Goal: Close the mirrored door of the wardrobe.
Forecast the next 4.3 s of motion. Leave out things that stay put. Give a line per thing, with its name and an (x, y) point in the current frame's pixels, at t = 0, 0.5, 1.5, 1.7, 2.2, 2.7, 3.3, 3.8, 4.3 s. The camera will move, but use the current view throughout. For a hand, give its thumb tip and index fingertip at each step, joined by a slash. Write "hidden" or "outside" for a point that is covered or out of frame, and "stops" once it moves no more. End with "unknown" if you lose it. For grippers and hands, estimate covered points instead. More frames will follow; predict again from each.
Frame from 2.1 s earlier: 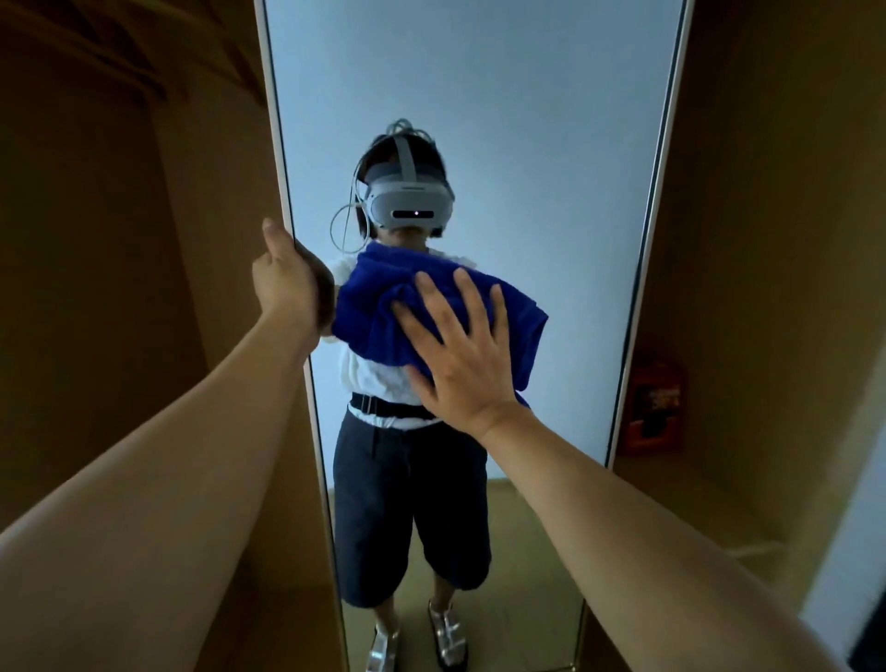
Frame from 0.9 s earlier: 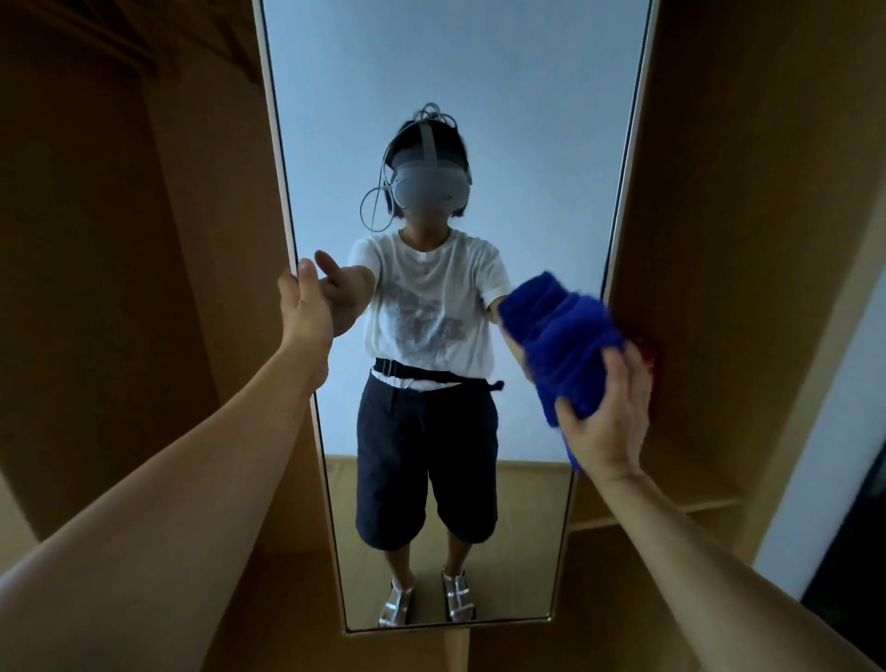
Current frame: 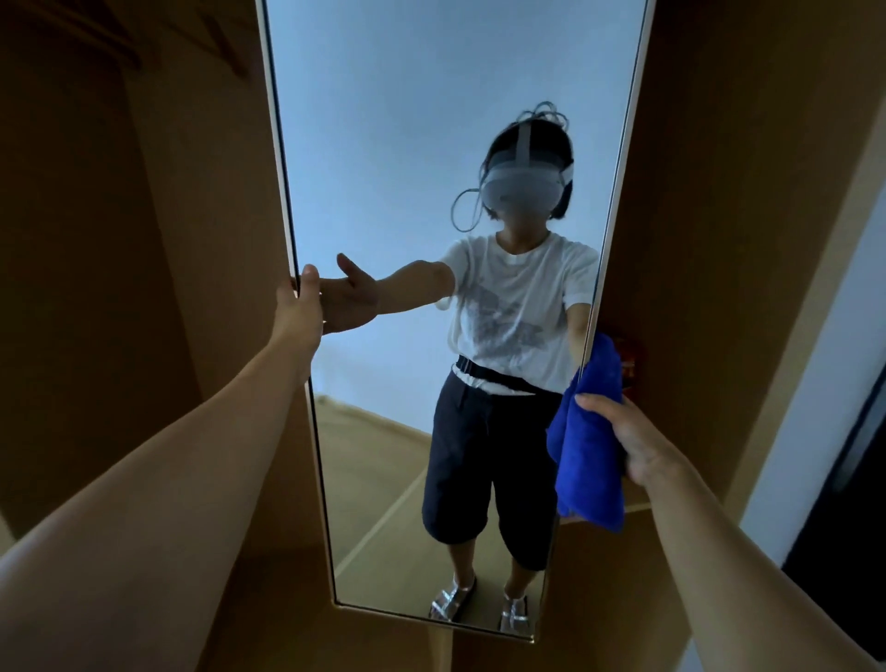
blue towel: (592, 436) (586, 461) (489, 444) (478, 447) (476, 501) (464, 492) (466, 515) (460, 509) (450, 515)
mirrored wardrobe door: (448, 305) (478, 339) (452, 348) (447, 343) (434, 319) (427, 310) (418, 297) (412, 298) (401, 308)
left hand: (305, 264)/(289, 274) (437, 364)/(435, 363) (445, 392)/(447, 403) (442, 390)/(445, 399) (434, 359)/(434, 372) (423, 349)/(424, 357) (413, 384)/(419, 393) (407, 374)/(415, 383) (399, 425)/(395, 412)
right hand: (571, 400)/(569, 391) (562, 422)/(571, 410) (459, 402)/(460, 386) (451, 404)/(451, 385) (447, 467)/(453, 446) (424, 433)/(455, 430) (427, 506)/(446, 480) (410, 490)/(431, 474) (401, 485)/(420, 463)

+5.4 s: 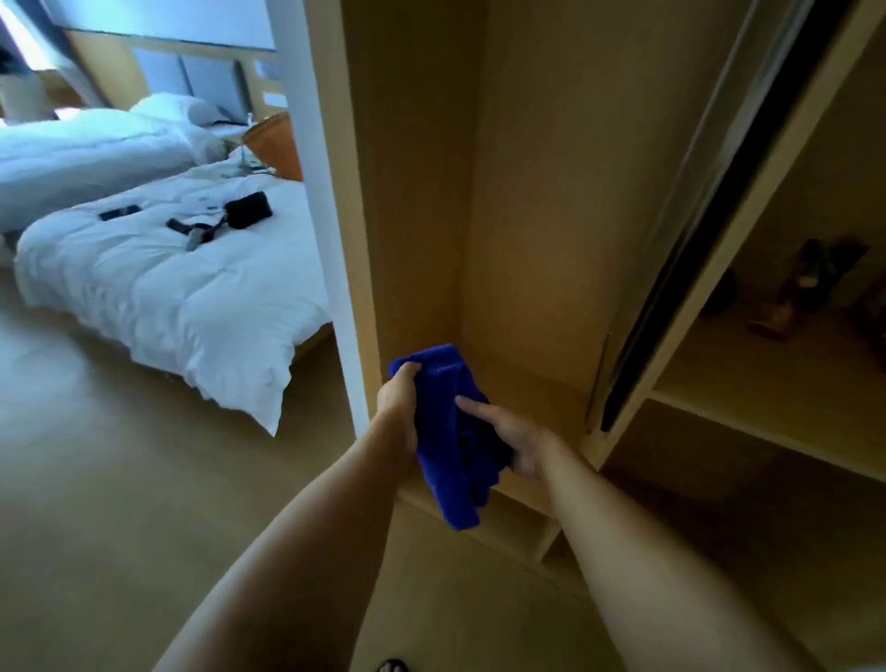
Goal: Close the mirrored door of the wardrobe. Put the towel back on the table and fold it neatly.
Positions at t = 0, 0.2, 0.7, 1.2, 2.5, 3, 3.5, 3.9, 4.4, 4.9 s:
blue towel: (451, 432) (392, 457) (116, 515) outside outside outside outside outside outside outside
left hand: (424, 363)/(427, 379) (350, 392)/(355, 420) (78, 481)/(84, 507) outside outside outside outside outside outside outside
right hand: (453, 396)/(441, 415) (373, 438)/(379, 430) (128, 558)/(108, 464) outside outside outside outside outside outside outside

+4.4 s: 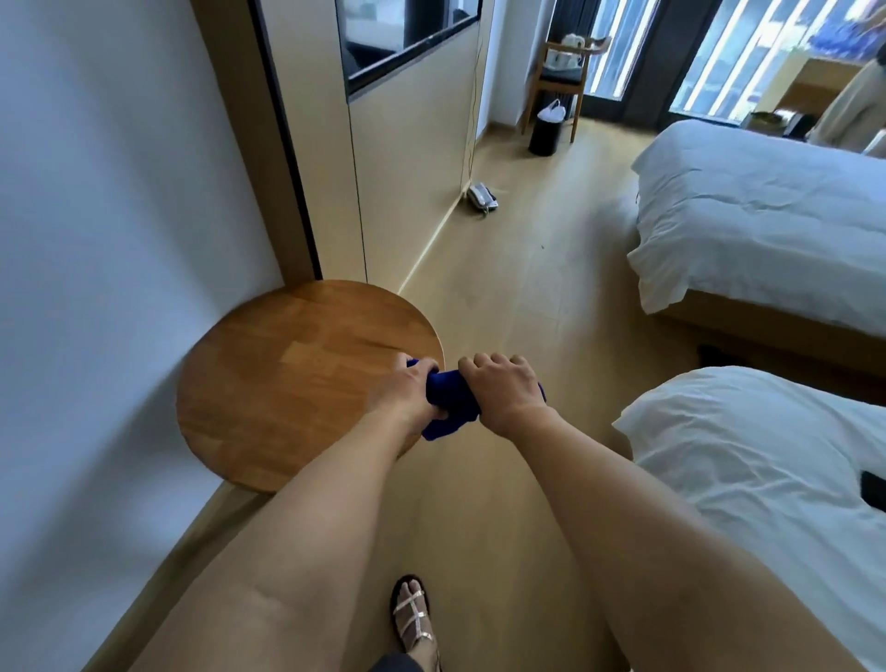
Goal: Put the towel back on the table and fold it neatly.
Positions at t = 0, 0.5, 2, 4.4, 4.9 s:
blue towel: (448, 399) (419, 319) (361, 317) (325, 295) (319, 309)
left hand: (441, 409)/(437, 371) (414, 326)/(402, 303) (339, 325)/(333, 325) (303, 294)/(314, 304) (272, 308)/(281, 319)
right hand: (482, 395)/(468, 367) (438, 309)/(426, 291) (371, 307)/(344, 298) (325, 282)/(323, 284) (322, 280)/(312, 297)

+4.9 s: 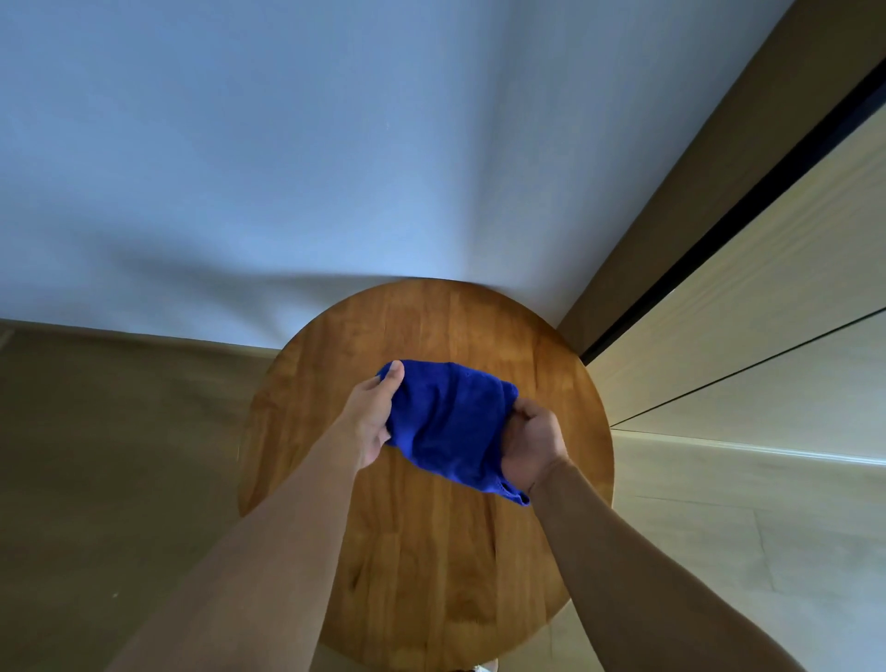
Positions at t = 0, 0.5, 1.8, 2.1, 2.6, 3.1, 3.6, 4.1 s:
blue towel: (451, 425) (457, 431) (443, 483) (441, 484) (435, 482) (429, 485) (428, 468) (438, 434)
left hand: (403, 364)/(414, 377) (410, 403)/(371, 378) (412, 475)/(375, 473) (398, 465)/(391, 471) (400, 482)/(356, 474) (394, 474)/(387, 462) (386, 443)/(376, 418) (373, 457)/(360, 426)
right hand: (510, 403)/(477, 400) (501, 434)/(509, 404) (479, 476)/(508, 479) (485, 519)/(492, 516) (460, 493)/(491, 512) (473, 452)/(485, 407) (484, 452)/(475, 443) (499, 457)/(502, 423)

